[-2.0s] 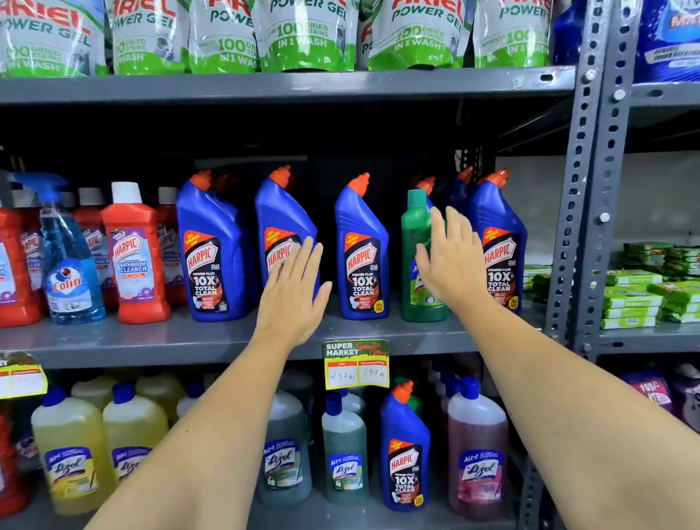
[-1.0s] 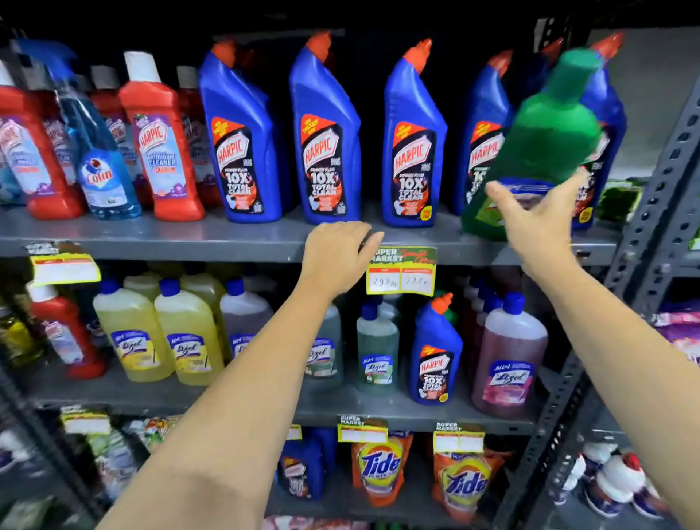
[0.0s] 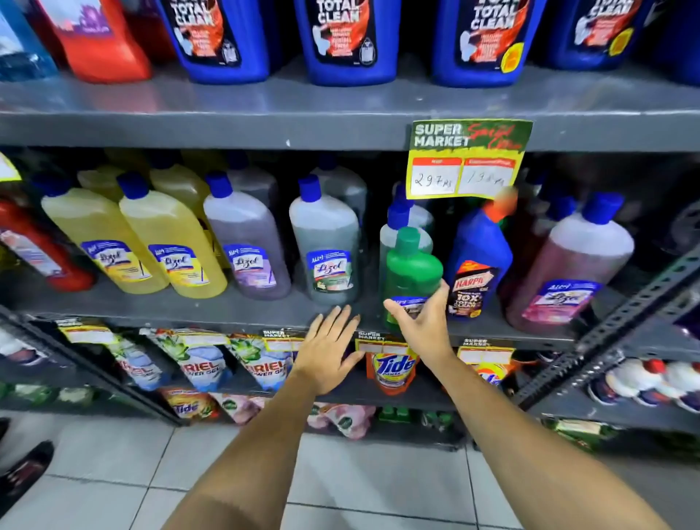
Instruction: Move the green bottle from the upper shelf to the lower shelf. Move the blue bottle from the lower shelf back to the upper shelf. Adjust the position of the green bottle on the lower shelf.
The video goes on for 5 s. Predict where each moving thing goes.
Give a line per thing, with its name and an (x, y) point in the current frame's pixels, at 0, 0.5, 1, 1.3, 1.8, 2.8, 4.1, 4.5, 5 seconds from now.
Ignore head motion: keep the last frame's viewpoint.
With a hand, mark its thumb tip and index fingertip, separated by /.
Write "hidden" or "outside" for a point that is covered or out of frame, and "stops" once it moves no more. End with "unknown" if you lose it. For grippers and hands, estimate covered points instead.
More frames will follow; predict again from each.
blue Harpic bottle with orange cap: (477, 262) (477, 262) (475, 263) (476, 263) (687, 201) outside outside outside outside
left hand: (361, 348)/(355, 317) (362, 349)/(355, 317) (362, 347)/(354, 318) (365, 346)/(355, 312) (430, 112)/(425, 65) (435, 110)/(422, 95) (436, 110)/(423, 95) (432, 117)/(423, 60) (354, 357)/(352, 323)
right hand: (387, 305)/(423, 279) (383, 317)/(429, 285) (462, 255)/(504, 232) (453, 269)/(493, 248) (608, 228)/outside outside (563, 18)/outside outside (423, 304)/(448, 274)

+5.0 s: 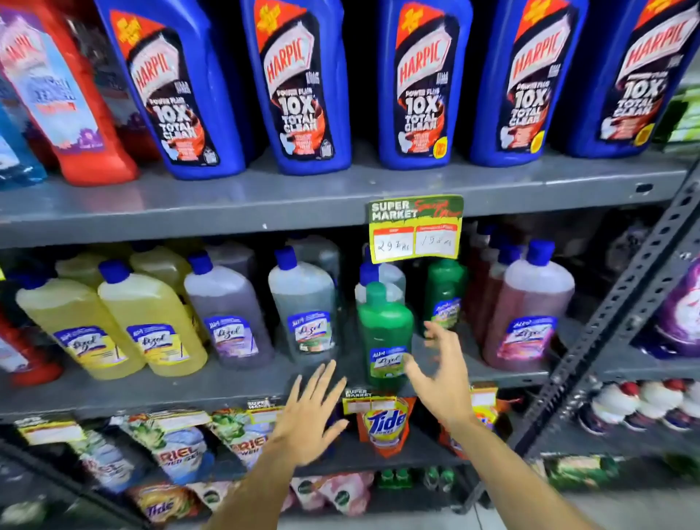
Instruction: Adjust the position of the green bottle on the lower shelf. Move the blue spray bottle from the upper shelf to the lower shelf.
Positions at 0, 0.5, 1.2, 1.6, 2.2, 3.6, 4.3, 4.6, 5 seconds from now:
green Lizol bottle: (385, 337) (386, 332) (451, 323) (450, 321) (449, 315) hidden hidden hidden hidden
blue Colin spray bottle: (12, 151) (12, 151) (12, 151) (12, 151) (12, 151) (12, 151) outside outside outside
left hand: (343, 420)/(338, 384) (350, 421)/(340, 385) (352, 414)/(338, 388) (352, 416)/(339, 387) (352, 417)/(338, 387) outside outside outside outside
right hand: (403, 356)/(421, 325) (360, 362)/(400, 331) (418, 352)/(463, 320) (421, 353)/(461, 316) (419, 349)/(459, 313) (6, 197)/(9, 118) outside outside outside

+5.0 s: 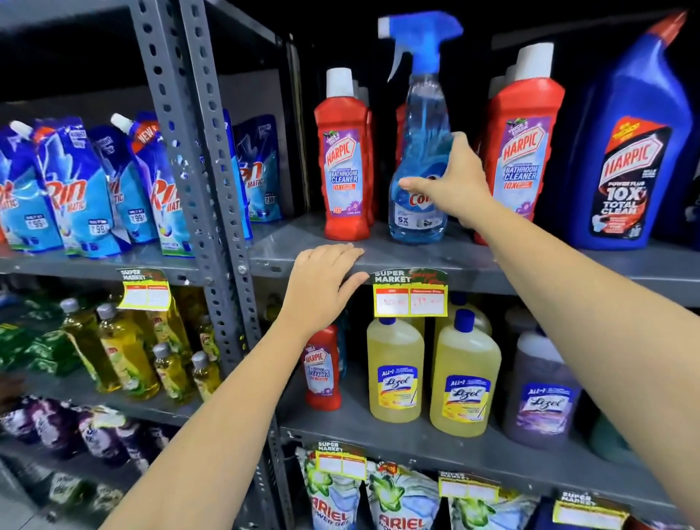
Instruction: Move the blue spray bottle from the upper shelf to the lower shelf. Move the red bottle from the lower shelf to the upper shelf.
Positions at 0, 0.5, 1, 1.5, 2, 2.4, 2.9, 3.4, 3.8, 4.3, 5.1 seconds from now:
blue Colin spray bottle: (421, 148) (440, 285) (411, 383) (408, 381) stops
red Harpic bottle with white cap: (320, 366) (320, 366) (320, 366) (320, 366) (320, 366) (319, 358) (307, 337) (422, 117) (422, 162) stops
left hand: (363, 271)/(357, 252) (344, 345)/(339, 312) (349, 455)/(336, 449) (354, 457)/(345, 421) (355, 458)/(345, 419) (347, 456)/(337, 440) (348, 450)/(340, 433) (350, 275)/(345, 245) (360, 270)/(352, 251) stops
right hand: (397, 182)/(438, 148) (401, 354)/(433, 292) (397, 415)/(420, 385) (395, 413)/(421, 373) (335, 373)/(345, 348) (313, 363)/(332, 342) (305, 347)/(314, 329) (413, 123)/(427, 108) (415, 157)/(427, 146) (410, 236)/(425, 206) (412, 233)/(426, 203)

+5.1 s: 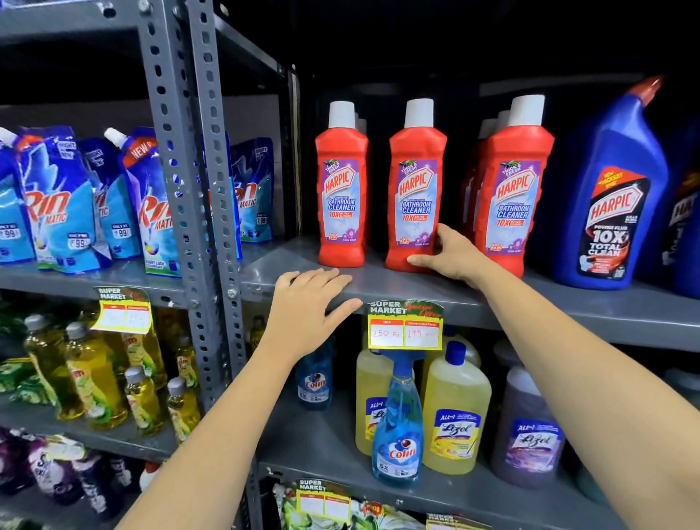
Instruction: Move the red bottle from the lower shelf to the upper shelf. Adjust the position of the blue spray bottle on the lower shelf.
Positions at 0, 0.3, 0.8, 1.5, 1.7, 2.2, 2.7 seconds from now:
blue Colin spray bottle: (398, 424) (398, 424) (398, 424) (336, 397) (317, 385) (300, 377) (299, 376)
red Harpic bottle with white cap: (416, 190) (410, 216) stops
left hand: (355, 299)/(345, 279) (337, 314)/(328, 279) (308, 463)/(296, 450) (305, 472)/(300, 455) (300, 469)/(300, 451) stops
right hand: (406, 262)/(420, 233) (487, 251)/(489, 241) (406, 427)/(422, 401) (335, 443)/(362, 401) (317, 430)/(340, 389) (298, 417)/(320, 390) (297, 415)/(319, 386)

